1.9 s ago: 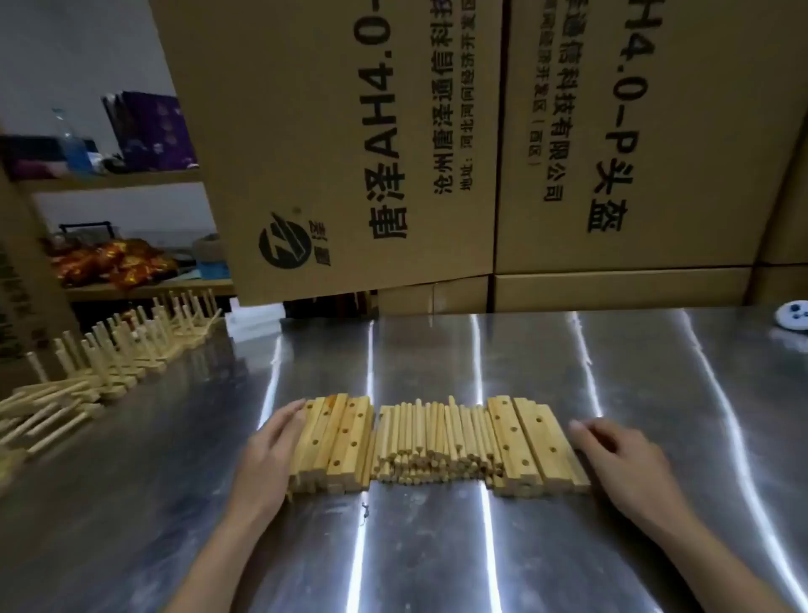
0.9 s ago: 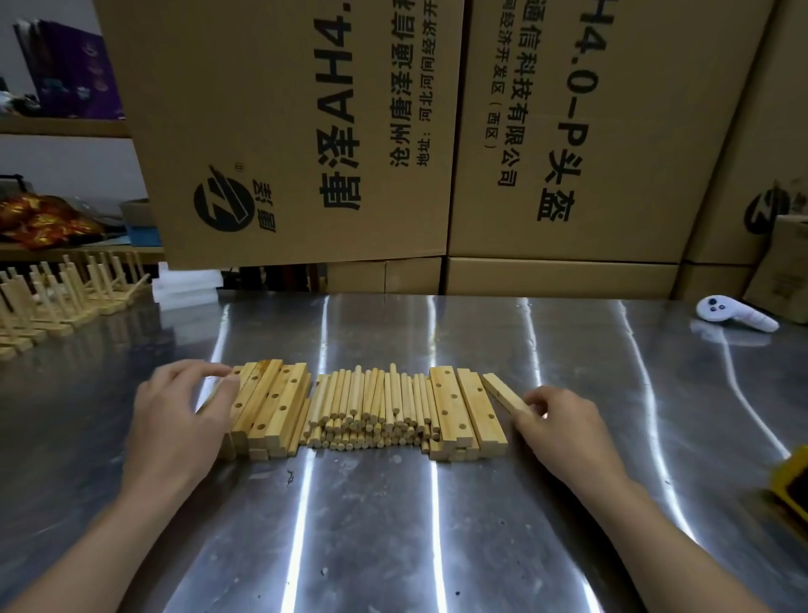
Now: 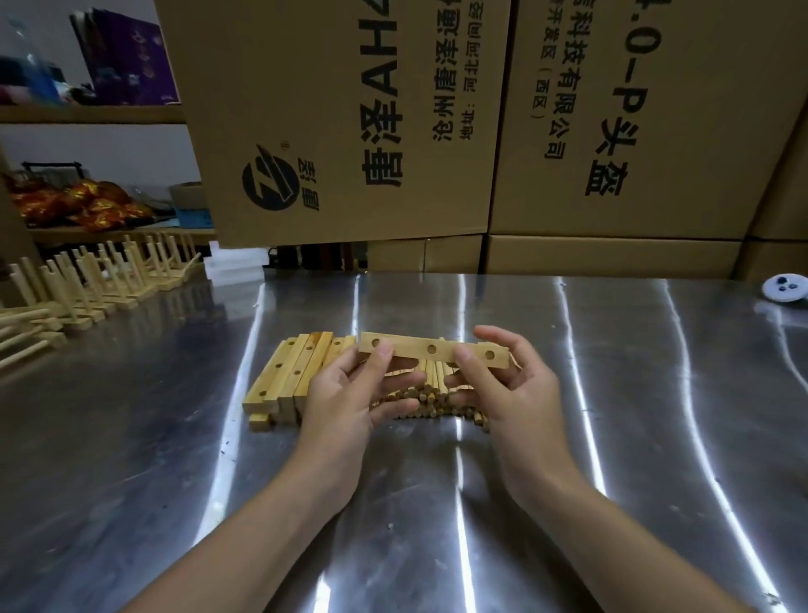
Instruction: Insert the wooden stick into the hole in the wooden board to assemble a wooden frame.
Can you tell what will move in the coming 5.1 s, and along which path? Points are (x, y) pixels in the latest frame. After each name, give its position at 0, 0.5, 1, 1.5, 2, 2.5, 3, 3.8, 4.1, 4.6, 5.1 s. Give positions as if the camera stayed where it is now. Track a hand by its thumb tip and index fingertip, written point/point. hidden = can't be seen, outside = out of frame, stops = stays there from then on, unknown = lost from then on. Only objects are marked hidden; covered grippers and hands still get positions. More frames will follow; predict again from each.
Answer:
wooden board with three holes: (433, 350) (442, 354) (433, 341) (433, 345) (432, 394) (427, 443) (427, 443) (427, 443) (427, 443) (428, 443) (407, 429)
round wooden stick: hidden hidden hidden hidden hidden hidden hidden (433, 355) (441, 364) (450, 370) (441, 371)
left hand: (385, 341)/(398, 342) (397, 355)/(394, 341) (384, 349)/(383, 322) (383, 354)/(381, 319) (386, 394)/(390, 375) (320, 353)/(301, 393) (348, 377)/(325, 411) (399, 372)/(400, 352) (400, 374)/(403, 353) (390, 450)/(377, 427) (386, 365)/(395, 342)
right hand: (459, 349)/(474, 327) (471, 365)/(474, 350) (489, 356)/(480, 333) (489, 361)/(481, 339) (477, 395)/(475, 384) (471, 398)/(473, 393) (453, 404)/(452, 377) (463, 356)/(462, 343) (456, 370)/(457, 358) (463, 375)/(451, 367) (457, 376)/(435, 369)

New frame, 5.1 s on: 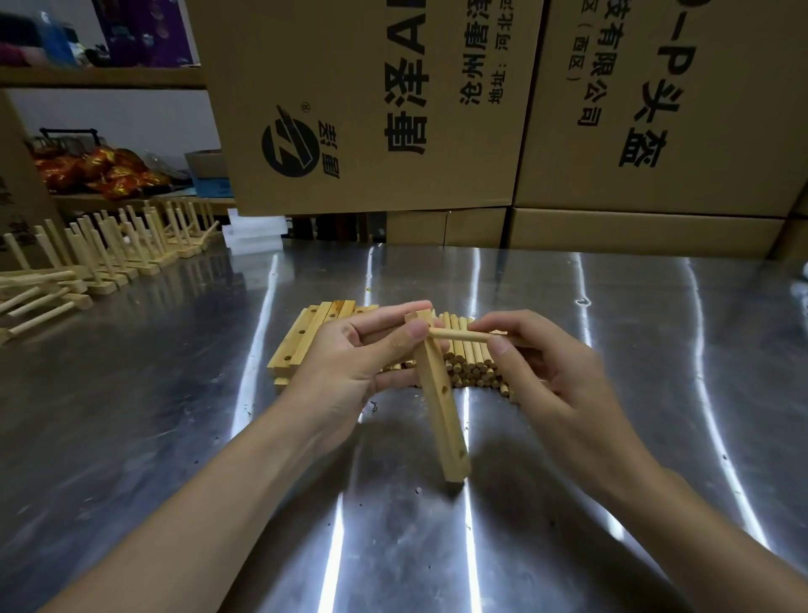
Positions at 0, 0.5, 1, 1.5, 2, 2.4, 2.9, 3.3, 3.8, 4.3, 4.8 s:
wooden board with three holes: (439, 394) (445, 401) (426, 417) (418, 423) (426, 404) (433, 389) (341, 337) (347, 344) (370, 355) (372, 351) (371, 348)
round wooden stick: (477, 336) (479, 341) (481, 352) (485, 369) (499, 375) (498, 373) (341, 255) (347, 263) (381, 275) (399, 278) (403, 277)
round wooden stick: hidden hidden hidden hidden hidden hidden hidden hidden (495, 312) (472, 322) (470, 324)
left hand: (419, 328)/(426, 307) (425, 336)/(443, 318) (433, 344)/(442, 340) (440, 344)/(448, 343) (448, 357)/(464, 325) (450, 360)/(456, 317) (341, 292)/(361, 272) (347, 299)/(365, 279) (405, 332)/(411, 306) (418, 333)/(409, 307) (422, 342)/(409, 304)
right hand: (494, 341)/(471, 334) (493, 343)/(478, 329) (484, 351)/(477, 347) (482, 366)/(484, 387) (479, 359)/(497, 397) (484, 350)/(479, 397) (543, 321)/(527, 331) (502, 385)/(503, 363) (541, 314)/(531, 300) (507, 328)/(506, 308) (504, 335)/(507, 311)

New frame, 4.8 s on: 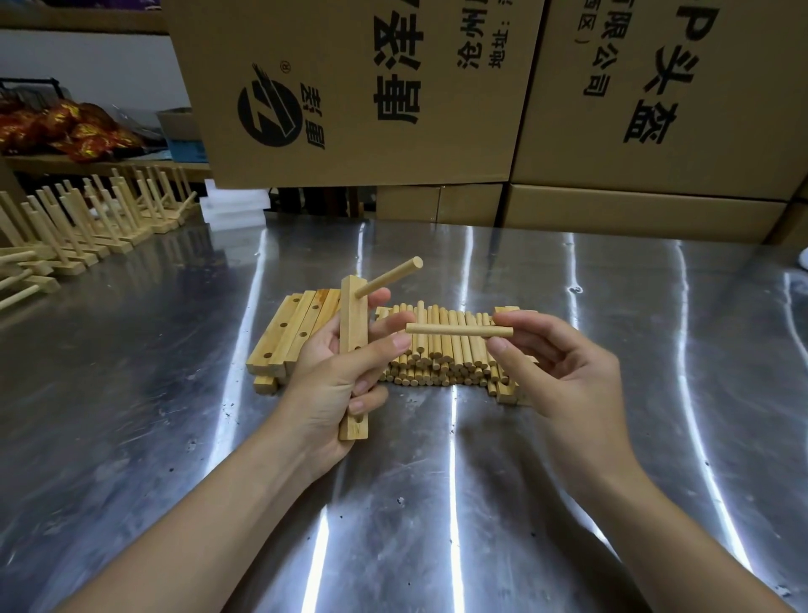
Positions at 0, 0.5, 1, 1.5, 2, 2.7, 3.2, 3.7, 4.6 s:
wooden board with three holes: (353, 355) (386, 390) (391, 387) (398, 396) (404, 366) (369, 370) (388, 382) (398, 381) (388, 381)
round wooden stick: (389, 277) (447, 316) (457, 325) (474, 349) (478, 347) (407, 284) (449, 311) (467, 333) (452, 313)
round wooden stick: (460, 330) (491, 341) (447, 394) (453, 405) (451, 409) (459, 377) (447, 384) (451, 400) (455, 390)
left hand: (407, 350)/(395, 304) (411, 333)/(433, 335) (398, 327)/(437, 339) (412, 336)/(445, 348) (409, 332)/(446, 338) (356, 307)/(400, 320) (385, 317)/(426, 333) (397, 327)/(436, 341) (390, 319)/(430, 334)
right hand: (495, 343)/(498, 319) (491, 339)/(477, 348) (431, 389)/(426, 405) (432, 397)/(424, 400) (430, 393)/(427, 430) (450, 375)/(450, 383) (441, 384)/(422, 369) (430, 394)/(415, 395) (434, 391)/(420, 382)

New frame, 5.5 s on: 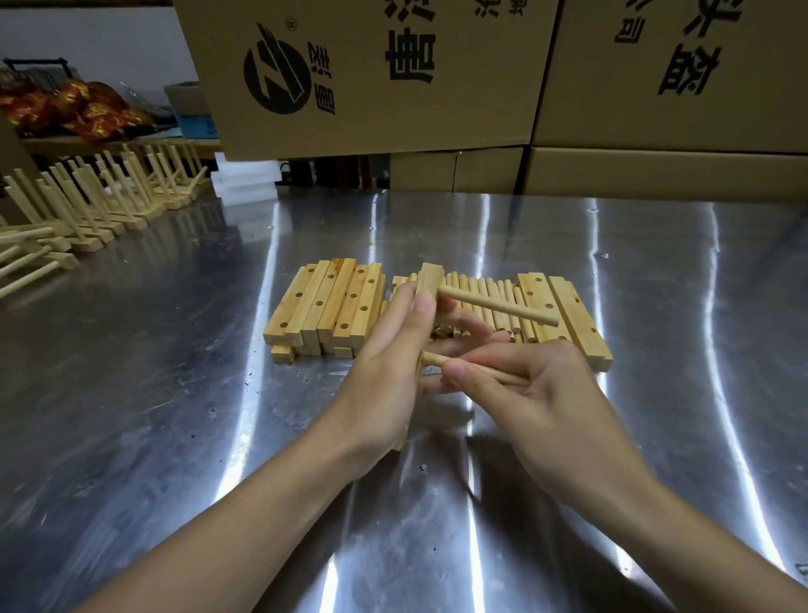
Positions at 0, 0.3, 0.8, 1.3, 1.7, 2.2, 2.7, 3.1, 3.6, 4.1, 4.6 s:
wooden board with three holes: (419, 339) (424, 336) (426, 333) (416, 357) (419, 367) (424, 368) (408, 346) (426, 361) (429, 376) (363, 340) (343, 332)
round wooden stick: (497, 305) (506, 315) (506, 313) (495, 303) (500, 323) (508, 330) (477, 299) (507, 336) (509, 344) (389, 240) (331, 235)
round wooden stick: (477, 370) (479, 374) (477, 371) (469, 363) (475, 383) (477, 387) (471, 364) (485, 402) (493, 417) (399, 298) (347, 279)
left hand: (425, 292)/(459, 314) (431, 290)/(467, 306) (435, 288)/(469, 310) (426, 285)/(467, 311) (429, 294)/(475, 319) (444, 298)/(480, 316) (421, 287)/(439, 319) (444, 297)/(458, 344) (458, 313)/(458, 359) (348, 269)/(383, 300) (329, 274)/(353, 291)
right hand: (453, 365)/(433, 376) (456, 368)/(439, 391) (453, 365)/(449, 401) (447, 359)/(443, 369) (449, 360)/(429, 385) (443, 369)/(451, 418) (512, 305)/(549, 353) (485, 332)/(490, 348) (489, 326)/(490, 371) (583, 278)/(567, 285) (473, 334)/(482, 293)

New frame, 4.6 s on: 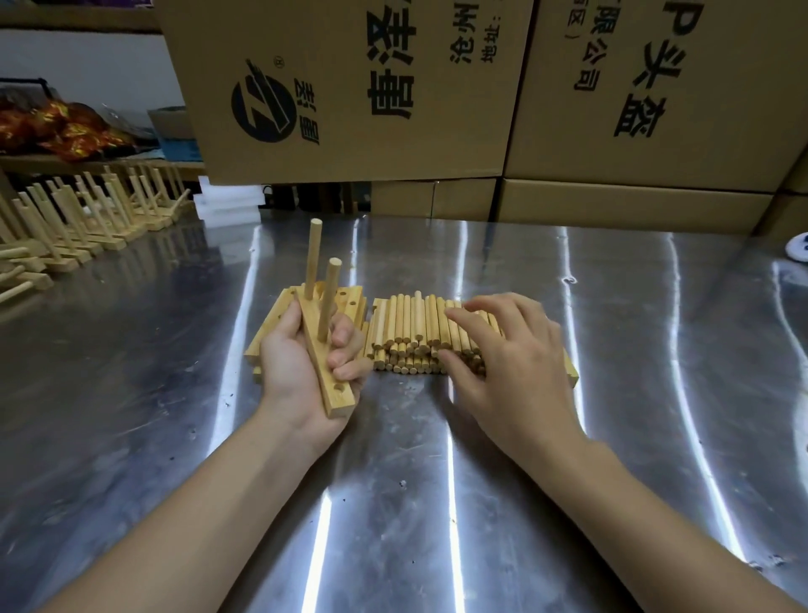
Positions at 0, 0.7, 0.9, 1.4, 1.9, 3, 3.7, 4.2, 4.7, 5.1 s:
wooden board with three holes: (323, 350) (343, 347) (353, 354) (346, 353) (350, 355) (366, 364) (373, 356) (371, 354) (371, 359) (375, 360)
round wooden stick: (313, 258) (346, 259) (360, 265) (356, 263) (381, 270) (429, 296) (441, 298) (430, 297) (432, 301) (445, 305)
round wooden stick: (328, 300) (360, 308) (369, 314) (366, 311) (391, 322) (426, 364) (438, 359) (430, 353) (430, 361) (436, 370)
round wooden stick: hidden (429, 312) (430, 334) (418, 357) (414, 412) (418, 433) (428, 419) (421, 416) (423, 427) (421, 432)
left hand: (310, 295)/(334, 311) (331, 289)/(355, 310) (343, 293)/(366, 313) (335, 291)/(359, 314) (343, 290)/(368, 323) (358, 287)/(395, 324) (382, 283)/(420, 329) (373, 290)/(392, 343) (374, 296)/(397, 351) (380, 293)/(399, 354)
right hand: (448, 352)/(456, 313) (450, 306)/(442, 301) (469, 324)/(454, 321) (441, 360)/(442, 357) (402, 414)/(400, 417) (381, 428)/(398, 454) (389, 411)/(391, 434) (395, 408)/(390, 411) (390, 418)/(394, 454) (387, 422)/(392, 460)

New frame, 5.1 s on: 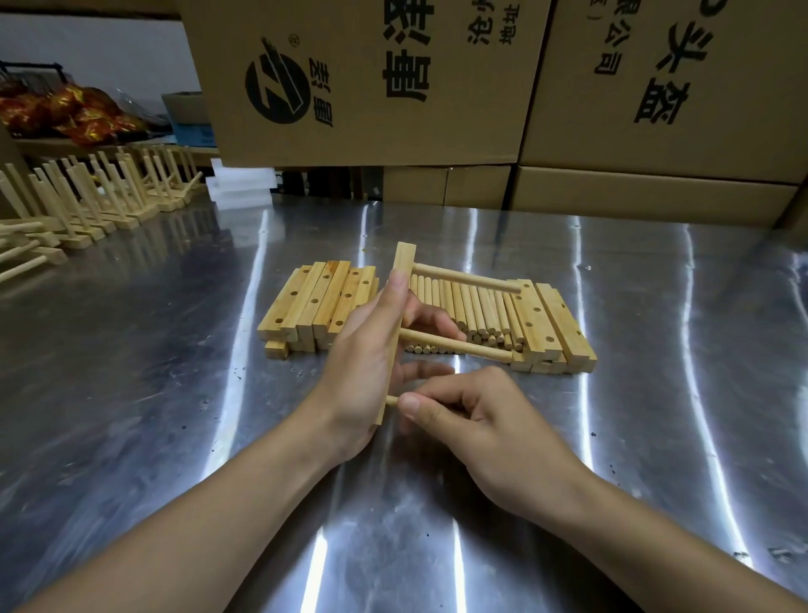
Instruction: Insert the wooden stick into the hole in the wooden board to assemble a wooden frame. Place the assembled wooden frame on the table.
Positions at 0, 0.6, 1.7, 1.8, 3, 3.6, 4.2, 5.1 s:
wooden board with three holes: (394, 334) (392, 324) (389, 337) (396, 336) hidden hidden (380, 187) (380, 187)
round wooden stick: (467, 278) (454, 259) (455, 282) (463, 279) hidden hidden (353, 159) (353, 159)
round wooden stick: (457, 345) (452, 326) (452, 345) (458, 342) hidden hidden (381, 162) (381, 162)
round wooden stick: (439, 409) (446, 393) (438, 411) (444, 409) hidden hidden (408, 164) (408, 164)
wooden board with three holes: (566, 325) (566, 325) (566, 325) (566, 325) (566, 325) (566, 325) (566, 325) (592, 314)
right hand: (405, 399)/(409, 437) (410, 390)/(413, 411) (405, 404)/(395, 413) (411, 400)/(402, 410) unknown

